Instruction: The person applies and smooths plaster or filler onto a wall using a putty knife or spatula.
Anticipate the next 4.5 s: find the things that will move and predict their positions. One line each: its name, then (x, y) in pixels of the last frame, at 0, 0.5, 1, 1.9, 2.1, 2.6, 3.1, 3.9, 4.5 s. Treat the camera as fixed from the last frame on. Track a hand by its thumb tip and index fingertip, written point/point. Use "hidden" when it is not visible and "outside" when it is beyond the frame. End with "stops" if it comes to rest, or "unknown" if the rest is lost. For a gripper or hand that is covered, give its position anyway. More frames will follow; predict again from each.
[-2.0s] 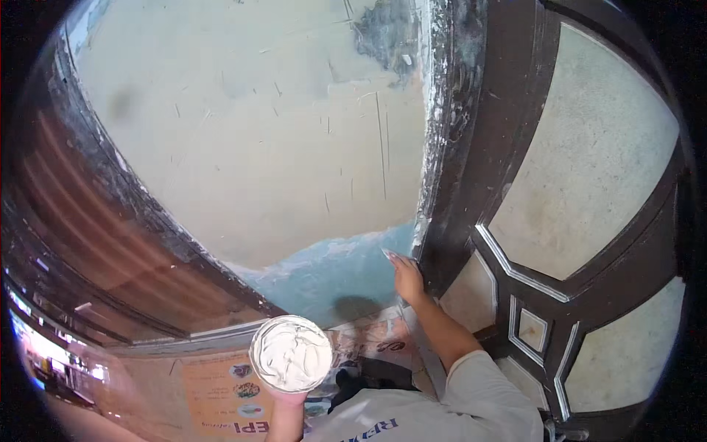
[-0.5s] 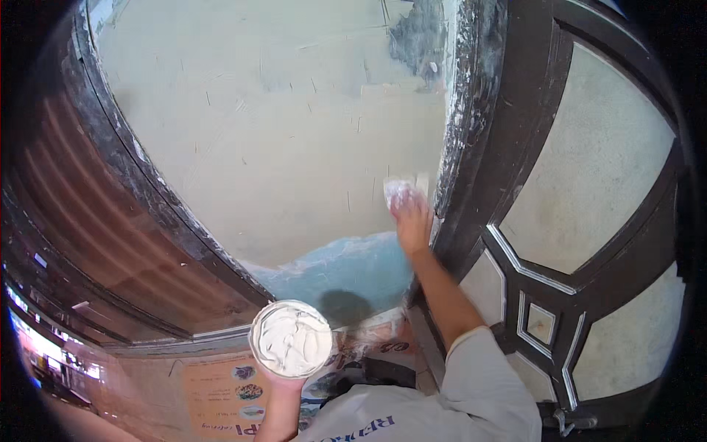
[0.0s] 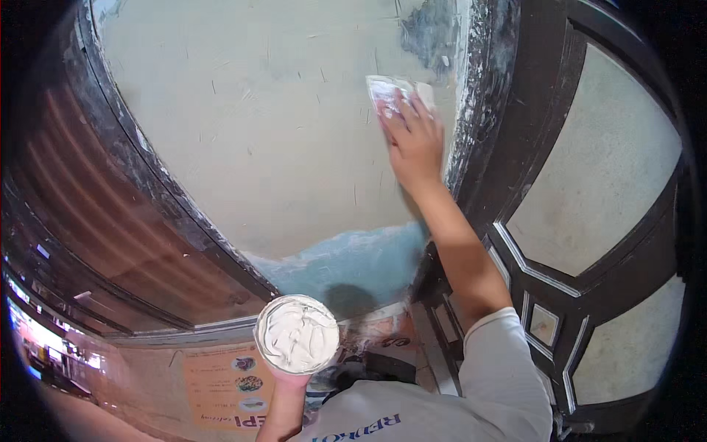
round tub of white filler: (296, 335) (282, 340) (285, 342) (293, 346) (297, 342) (295, 348) (319, 341) (268, 331) (249, 317)
pink plastic putty scraper: (398, 97) (374, 219) (381, 251) (400, 222) (396, 102) (396, 260) (418, 236) (422, 92) (390, 111)
left hand: (259, 330)/(285, 306) (247, 335)/(270, 313) (248, 337)/(273, 314) (254, 342)/(280, 318) (255, 340)/(283, 315) (254, 346)/(280, 321) (282, 340)/(304, 315) (233, 330)/(256, 306) (219, 312)/(237, 293)
right hand: (393, 133)/(378, 107) (377, 243)/(364, 228) (379, 266)/(369, 255) (401, 240)/(394, 225) (398, 135)/(387, 109) (399, 277)/(389, 262) (430, 238)/(424, 225) (418, 118)/(422, 89) (367, 147)/(365, 127)

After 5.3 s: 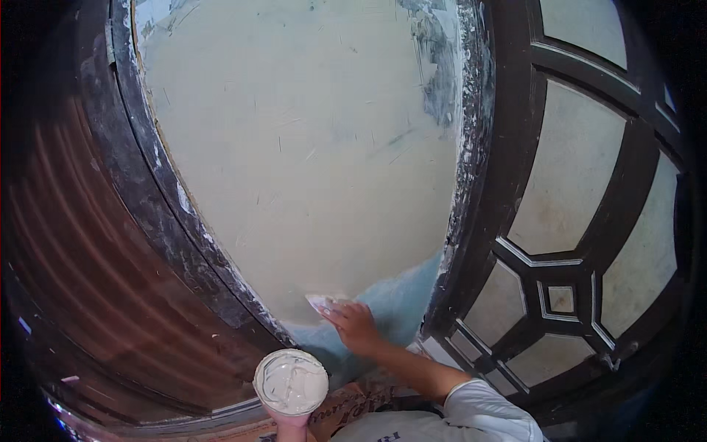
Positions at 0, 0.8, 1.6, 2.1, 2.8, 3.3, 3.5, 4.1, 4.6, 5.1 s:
round tub of white filler: (291, 382) (315, 368) (326, 364) (324, 367) (314, 376) (313, 367) (317, 359) (326, 363) stops
pink plastic putty scraper: (327, 306) (466, 178) (352, 245) (388, 232) (379, 259) (389, 280) (390, 281) (384, 255) (378, 253) (376, 245)
left hand: (258, 381)/(277, 361) (280, 368)/(298, 345) (289, 367)/(308, 342) (287, 371)/(308, 345) (282, 375)/(301, 352) (275, 364)/(297, 342) (274, 355)/(302, 329) (292, 362)/(311, 338) stops
right hand: (338, 323)/(327, 312) (461, 186)/(464, 171) (364, 268)/(348, 255) (389, 257)/(382, 248) (378, 282)/(371, 269) (403, 280)/(397, 275) (406, 278)/(399, 275) (394, 247)/(391, 238) (389, 242)/(384, 238) (390, 233)/(385, 226)

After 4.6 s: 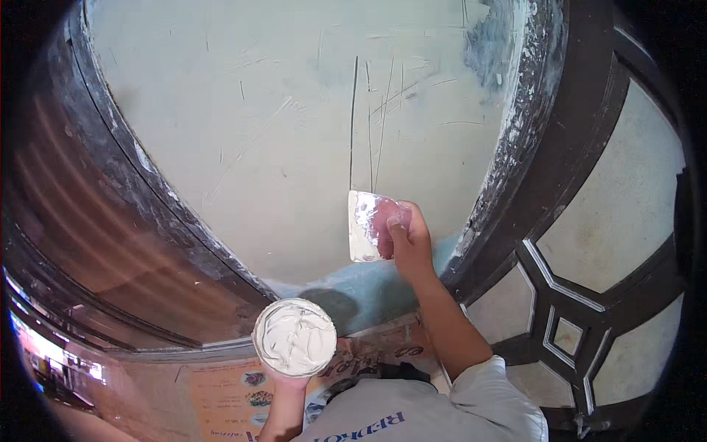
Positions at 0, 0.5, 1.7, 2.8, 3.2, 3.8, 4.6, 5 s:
round tub of white filler: (295, 337) (293, 337) (256, 327) (259, 327) (258, 329) (264, 329) stops
pink plastic putty scraper: (377, 228) (376, 218) (319, 297) (388, 174) (375, 206) (369, 70) (402, 126) (440, 221)
left hand: (254, 334)/(282, 308) (259, 332)/(281, 309) (214, 326)/(235, 294) (223, 324)/(244, 296) (222, 326)/(242, 298) (225, 327)/(248, 300) (232, 326)/(253, 301) (232, 331)/(251, 309)
right hand: (392, 218)/(389, 211) (395, 208)/(392, 197) (353, 306)/(332, 294) (419, 211)/(397, 183) (369, 234)/(360, 217) (385, 111)/(357, 78) (401, 168)/(388, 137) (436, 242)/(439, 221)

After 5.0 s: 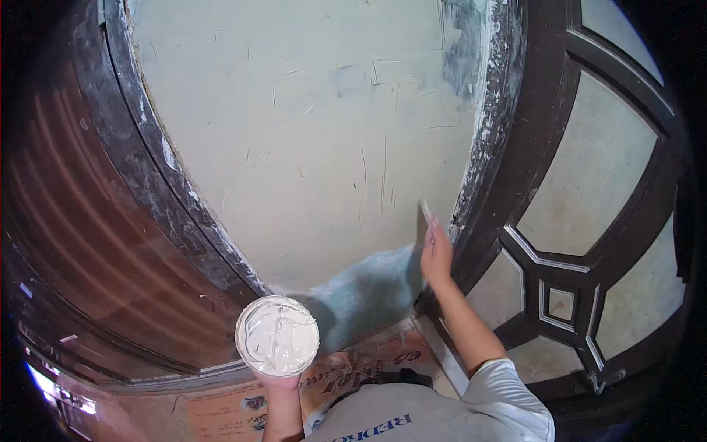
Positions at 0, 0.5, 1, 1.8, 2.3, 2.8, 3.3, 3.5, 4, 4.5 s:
round tub of white filler: (277, 336) (260, 340) (250, 341) (250, 342) (250, 342) (251, 347) (254, 349) (255, 349) (253, 356) (252, 359)
pink plastic putty scraper: (429, 218) (329, 280) (340, 262) (425, 222) (358, 266) (332, 286) (411, 222) (351, 272) (336, 238) (384, 145)
left hand: (244, 338)/(262, 314) (229, 338)/(246, 314) (222, 338)/(239, 316) unknown
right hand: (427, 236)/(428, 218) (344, 288)/(337, 271) (349, 275)/(349, 257) (411, 239)/(417, 223) (367, 283)/(366, 269) (347, 292)/(344, 278) (405, 238)/(413, 221) (361, 283)/(358, 266) (336, 262)/(329, 245) (373, 186)/(372, 162)

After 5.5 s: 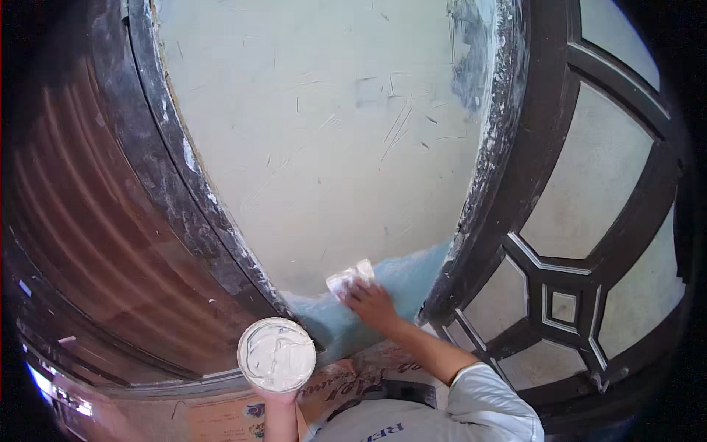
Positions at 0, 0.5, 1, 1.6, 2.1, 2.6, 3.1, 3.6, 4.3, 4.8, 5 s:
round tub of white filler: (276, 356) (308, 347) (339, 341) (361, 342) (348, 346) (324, 362) (319, 360) (324, 352) (317, 338) (338, 334) (346, 333)
pink plastic putty scraper: (351, 282) (382, 264) (389, 279) (399, 285) (413, 300) (358, 326) (317, 334) (331, 320) (371, 298) (390, 288) (390, 288)
left hand: (243, 353)/(262, 330) (270, 346)/(293, 318) (295, 349)/(316, 315) (324, 350)/(341, 316) (300, 371)/(323, 320) (274, 388)/(298, 338) (271, 370)/(298, 334) (279, 354)/(306, 326) (269, 339)/(300, 307) (292, 335)/(319, 303) (301, 336)/(327, 305)
right hand: (354, 302)/(343, 291) (400, 260)/(389, 250) (405, 286)/(392, 272) (419, 286)/(410, 277) (415, 279)/(397, 272) (359, 309)/(342, 305) (327, 328)/(313, 313) (340, 314)/(337, 308) (378, 298)/(380, 286) (399, 286)/(403, 274) (405, 288)/(404, 275)

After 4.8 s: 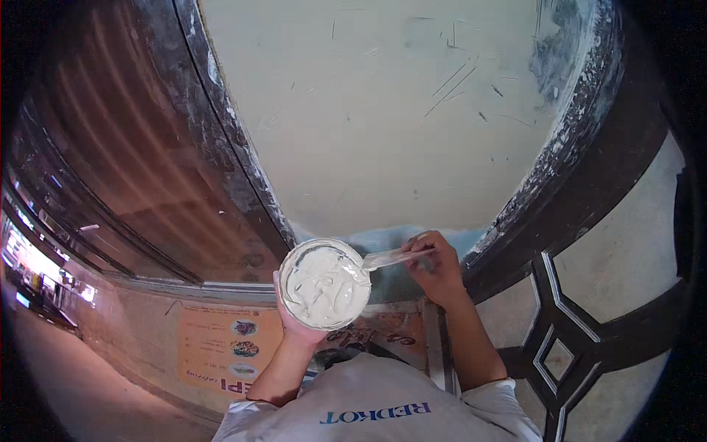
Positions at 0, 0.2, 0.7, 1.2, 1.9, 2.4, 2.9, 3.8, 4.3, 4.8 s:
round tub of white filler: (325, 284) (334, 285) (353, 293) (333, 287) (277, 292) (278, 295) (278, 298) (249, 298) (248, 293) (254, 292)
pink plastic putty scraper: (397, 257) (397, 258) (414, 260) (428, 232) (473, 136) (393, 209) (380, 189) (328, 267) (343, 261) (362, 231)
left hand: (280, 269)/(318, 246) (289, 272)/(326, 250) (314, 283)/(347, 260) (285, 279)/(320, 253) (239, 282)/(267, 260) unknown
right hand: (406, 260)/(416, 248) (412, 264)/(416, 250) (422, 261)/(426, 250) (435, 242)/(437, 235) (458, 163)/(456, 135) (394, 226)/(387, 208) (375, 213)/(370, 196) (331, 279)/(319, 262) (340, 276)/(330, 264) (368, 233)/(371, 226)

